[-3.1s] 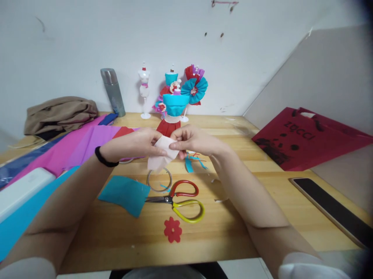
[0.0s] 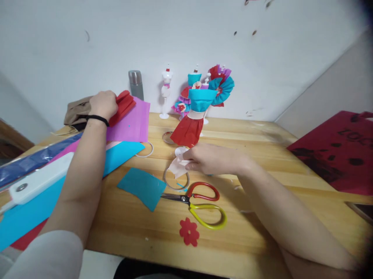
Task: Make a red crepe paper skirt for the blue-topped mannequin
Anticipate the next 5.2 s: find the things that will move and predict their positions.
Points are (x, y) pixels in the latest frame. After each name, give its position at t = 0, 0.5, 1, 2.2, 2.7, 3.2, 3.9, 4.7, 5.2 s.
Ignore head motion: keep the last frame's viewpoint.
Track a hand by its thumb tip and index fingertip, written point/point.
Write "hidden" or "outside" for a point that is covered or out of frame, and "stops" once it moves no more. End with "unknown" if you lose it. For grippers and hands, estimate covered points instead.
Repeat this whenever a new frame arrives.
pale pink paper piece: (180, 164) (172, 150) (160, 148) hidden (141, 133) (141, 133) hidden hidden hidden
red crepe paper sheet: (122, 107) (120, 70) (126, 28) (134, 135) (126, 122) (128, 121) (125, 77) (108, 117) (102, 131)
purple crepe paper sheet: (132, 124) (134, 97) (137, 90) (128, 124) stops
flat teal paper piece: (143, 188) (143, 188) (143, 188) (143, 176) hidden hidden (150, 179) stops
left hand: (115, 103)/(114, 103) (125, 84)/(132, 81) (133, 46)/(154, 60) (131, 140)/(130, 133) (132, 127)/(124, 122) (127, 116)/(124, 119) (117, 77)/(121, 88) unknown
right hand: (189, 166)/(193, 171) (178, 150)/(181, 153) (164, 152)/(164, 151) (163, 208)/(162, 204) unknown

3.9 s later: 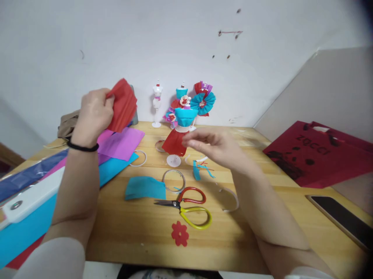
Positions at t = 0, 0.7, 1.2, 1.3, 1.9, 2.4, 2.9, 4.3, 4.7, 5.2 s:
red crepe paper sheet: (121, 105) (111, 139) (107, 153) stops
purple crepe paper sheet: (122, 143) (122, 143) (122, 143) (122, 143) (137, 137) (137, 126) (121, 129) (124, 143) stops
mannequin with blue top and red skirt: (182, 129) (182, 129) (182, 129) (182, 129) (182, 129) (182, 129) (182, 129) (184, 130) (178, 130) (141, 111)
right hand: (183, 144)/(181, 146) (189, 142)/(182, 129) (190, 139)/(182, 130) (195, 135)/(189, 128) (197, 134)/(195, 130) (189, 150)/(184, 142) (187, 156)/(178, 145) (180, 134)/(178, 130) (172, 139)/(171, 137) (176, 140)/(176, 135)

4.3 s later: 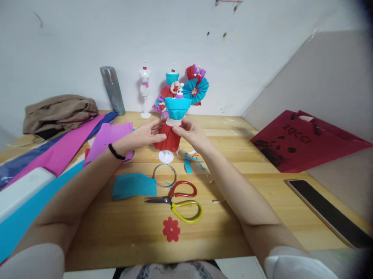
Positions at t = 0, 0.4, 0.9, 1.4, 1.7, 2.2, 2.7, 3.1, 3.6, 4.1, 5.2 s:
mannequin with blue top and red skirt: (174, 122) (167, 123) (121, 101) (136, 109) (136, 109) (136, 110) (133, 109) (137, 112) (142, 114) (135, 110) (136, 111)
left hand: (170, 139)/(175, 125) (177, 128)/(173, 127) (131, 88)/(131, 95) (144, 99)/(144, 102) (145, 99)/(143, 102) (143, 98)/(142, 102) (141, 96)/(139, 101) (145, 101)/(143, 104) (151, 104)/(150, 108) (142, 98)/(142, 102) (147, 100)/(144, 107)
right hand: (170, 127)/(167, 123) (161, 133)/(161, 131) (166, 133)/(166, 127) (160, 138)/(163, 127) (160, 134)/(162, 129) (159, 138)/(161, 127) (151, 146)/(160, 135) (163, 133)/(165, 132) (162, 135)/(167, 129) (163, 135)/(165, 131) (150, 147)/(159, 147)

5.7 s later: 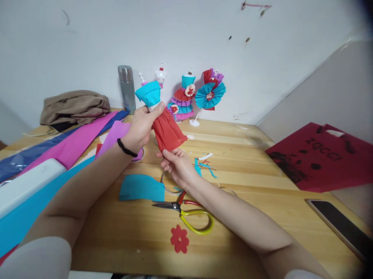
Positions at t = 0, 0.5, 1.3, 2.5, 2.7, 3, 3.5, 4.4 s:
purple crepe paper sheet: (117, 137) (117, 137) (117, 137) (125, 146) (125, 146) (133, 144) (131, 111) (194, 183)
mannequin with blue top and red skirt: (156, 112) (166, 121) (182, 128) (189, 122) (185, 120) stops
left hand: (170, 102)/(163, 108) (179, 113)/(173, 120) (192, 136)/(190, 123) (156, 138)/(141, 131) (153, 142)/(140, 136) (147, 133)/(139, 131) (129, 99)/(117, 110) unknown
right hand: (157, 149)/(161, 154) (166, 164)/(178, 168) (182, 134)/(181, 125) (185, 129)/(191, 130) (180, 131)/(184, 131) (182, 131)/(185, 129) (199, 122)/(196, 122) (209, 148)/(203, 137)

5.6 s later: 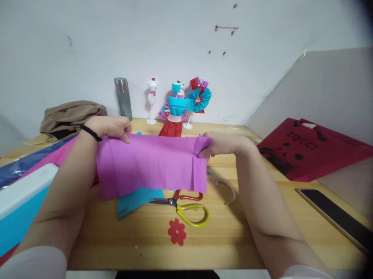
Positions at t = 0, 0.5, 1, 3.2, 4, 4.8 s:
purple crepe paper sheet: (153, 164) (155, 164) (156, 162) (112, 151) (93, 145) (93, 145)
pleated teal crepe paper: (135, 144) (135, 144) (135, 144) (135, 144) (143, 134) (182, 117)
left hand: (129, 142)/(120, 139) (134, 144)/(132, 142) (142, 144)/(131, 145) (114, 124)/(113, 126) (146, 143)/(142, 142) (177, 133)/(163, 129)
right hand: (201, 156)/(206, 157) (199, 158)/(202, 159) (191, 159)/(200, 161) (176, 147)/(172, 144) (176, 146)/(172, 144) (170, 133)/(170, 131)

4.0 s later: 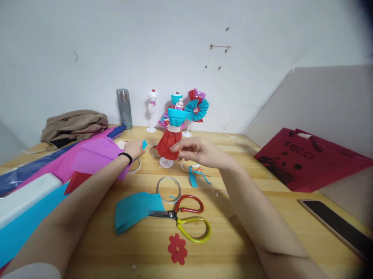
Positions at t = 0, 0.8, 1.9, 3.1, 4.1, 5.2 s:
pleated teal crepe paper: (144, 145) (183, 136) (178, 152) (181, 163) (172, 157) (172, 155)
folded purple paper strip: hidden (175, 129) (157, 145) (135, 198) stops
left hand: (146, 151)/(142, 151) (177, 144)/(164, 141) (174, 146)/(169, 145) (174, 169)/(177, 160) (159, 148)/(158, 150) (159, 150)/(142, 147)
right hand: (176, 157)/(172, 154) (170, 144)/(170, 143) (179, 146)/(189, 149) (184, 162)/(194, 163) (200, 180)/(181, 171) (192, 164)/(182, 160)

